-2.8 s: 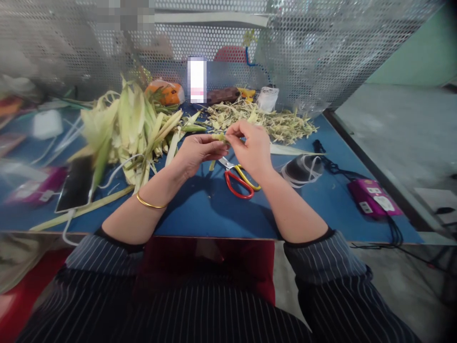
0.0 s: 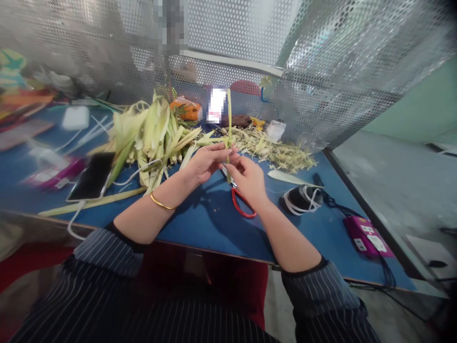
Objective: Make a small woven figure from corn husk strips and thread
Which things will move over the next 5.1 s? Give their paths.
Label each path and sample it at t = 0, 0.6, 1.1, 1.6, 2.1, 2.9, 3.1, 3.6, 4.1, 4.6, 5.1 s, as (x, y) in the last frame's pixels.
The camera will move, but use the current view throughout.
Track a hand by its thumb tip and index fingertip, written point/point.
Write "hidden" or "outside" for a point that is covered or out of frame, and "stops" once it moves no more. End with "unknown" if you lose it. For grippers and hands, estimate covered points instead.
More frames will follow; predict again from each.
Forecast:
partly woven corn husk strips: (229, 150) (229, 151) (240, 159) (239, 161) (230, 157) (229, 159) (230, 158) (238, 166) (240, 172) (239, 179) (237, 165)
left hand: (232, 151)/(231, 149) (231, 150)/(232, 150) (240, 157)/(240, 164) (241, 162)/(239, 166) (238, 156)/(231, 160) (235, 158)/(231, 164) (235, 159)/(235, 161) (243, 168)/(242, 173) (242, 173)/(239, 181) (244, 181)/(244, 187) (239, 159)/(244, 168)
right hand: (227, 164)/(231, 170) (225, 174)/(230, 183) (244, 150)/(246, 158) (245, 151)/(244, 161) (237, 165)/(238, 167) (244, 166)/(244, 169) (242, 163)/(243, 167) (238, 156)/(245, 167) (236, 161)/(238, 169) (232, 162)/(234, 169) (248, 148)/(250, 160)

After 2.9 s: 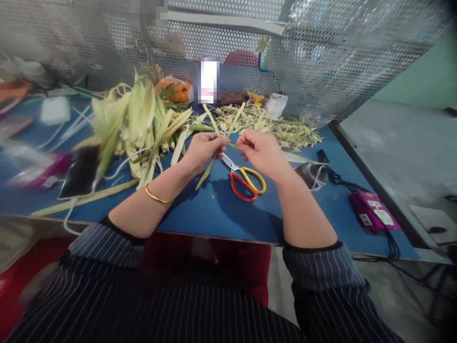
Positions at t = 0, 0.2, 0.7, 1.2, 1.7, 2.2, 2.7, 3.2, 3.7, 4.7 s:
partly woven corn husk strips: (223, 141) (224, 140) (233, 149) (235, 155) (235, 162) (233, 147) (234, 146) (226, 137) (222, 132) (233, 149)
left hand: (230, 140)/(225, 146) (230, 140)/(230, 142) (239, 150)/(238, 156) (238, 155)/(235, 164) (240, 164)/(241, 170) (234, 140)/(240, 150) (235, 142)/(238, 148) (230, 136)/(232, 135) (225, 133)/(228, 131) (237, 152)/(235, 157)
right hand: (240, 148)/(240, 150) (238, 144)/(239, 148) (233, 137)/(242, 149) (231, 142)/(233, 151) (226, 144)/(229, 151) (244, 126)/(246, 141) (244, 128)/(244, 138) (221, 147)/(223, 155) (232, 136)/(235, 147) (231, 138)/(238, 148)

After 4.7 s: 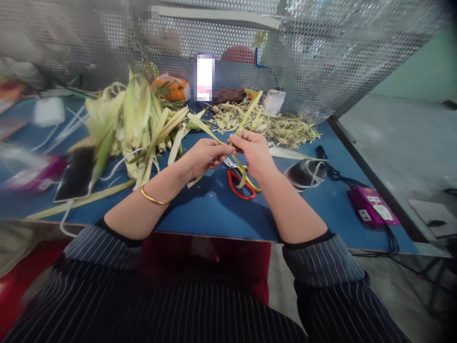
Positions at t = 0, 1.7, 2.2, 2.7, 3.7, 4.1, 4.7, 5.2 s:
partly woven corn husk strips: (230, 147) (221, 144) (221, 144) (222, 142) (235, 161) (238, 167) (238, 172) (224, 138)
left hand: (234, 150)/(232, 155) (225, 141)/(228, 145) (225, 140)/(228, 145) (225, 138)/(228, 144) (239, 158)/(240, 170) (241, 167)/(240, 176) (242, 172)/(240, 181) (226, 136)/(229, 140)

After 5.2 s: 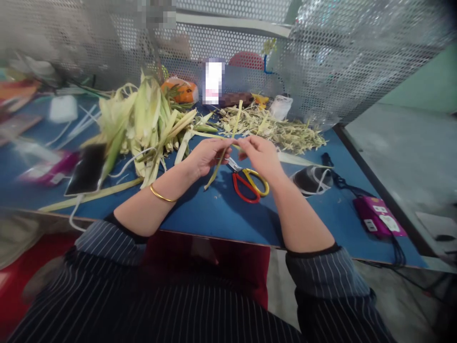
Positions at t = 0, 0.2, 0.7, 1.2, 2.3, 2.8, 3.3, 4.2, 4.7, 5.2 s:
partly woven corn husk strips: (231, 142) (228, 143) (225, 142) (236, 143) (234, 148) (239, 166) (220, 147) (223, 148) (229, 150) (236, 147)
left hand: (234, 140)/(236, 144) (229, 140)/(233, 142) (228, 137)/(233, 136) (238, 146)/(240, 144) (238, 145)/(239, 149) (248, 166)/(244, 173) unknown
right hand: (240, 139)/(241, 150) (238, 146)/(240, 154) (222, 156)/(224, 166) (241, 139)/(241, 143) (240, 143)/(244, 148) (236, 143)/(240, 148) (225, 159)/(225, 164) (217, 165)/(217, 168) (237, 149)/(240, 152) (240, 149)/(242, 151)

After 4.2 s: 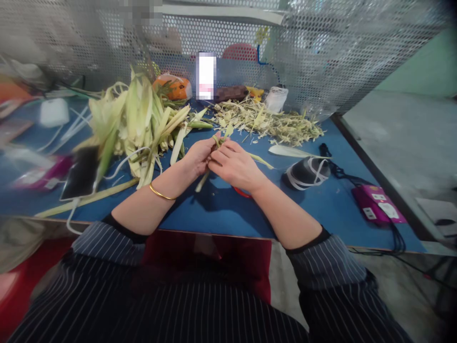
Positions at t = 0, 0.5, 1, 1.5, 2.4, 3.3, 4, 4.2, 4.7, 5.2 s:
partly woven corn husk strips: (218, 143) (224, 145) (230, 142) (216, 140) (226, 141) (228, 142) (225, 142) (225, 141) (225, 139) (227, 148)
left hand: (222, 134)/(224, 140) (231, 134)/(228, 144) (234, 142)/(235, 141) (223, 138)/(221, 138) (234, 150)/(232, 149) (234, 151)/(233, 150) (230, 148)/(227, 147) (229, 147)/(227, 148) (229, 146)/(227, 146) (230, 154)/(230, 155)
right hand: (212, 161)/(212, 164) (232, 144)/(235, 146) (235, 143)/(238, 145) (224, 152)/(220, 153) (232, 140)/(236, 145) (233, 139)/(241, 144) (252, 117)/(244, 125) (239, 127)/(240, 135) (229, 142)/(242, 154) (228, 142)/(233, 143)

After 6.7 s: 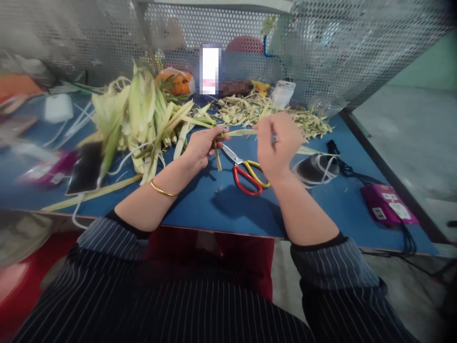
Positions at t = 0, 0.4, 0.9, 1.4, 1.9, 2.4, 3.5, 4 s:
partly woven corn husk strips: (220, 136) (223, 133) (217, 129) (231, 135) (234, 139) (240, 148) (241, 157) (240, 156)
left hand: (226, 126)/(228, 133) (231, 126)/(232, 130) (225, 125)/(227, 126) (239, 135)/(233, 141) (240, 139)/(238, 143) (246, 140)/(247, 148) (251, 164)/(246, 170) (246, 159)/(243, 166)
right hand: (257, 121)/(250, 133) (221, 147)/(221, 159) (211, 157)/(217, 170) (241, 122)/(247, 137) (264, 112)/(266, 115) (237, 124)/(238, 141) (230, 141)/(240, 148) (237, 131)/(241, 138)

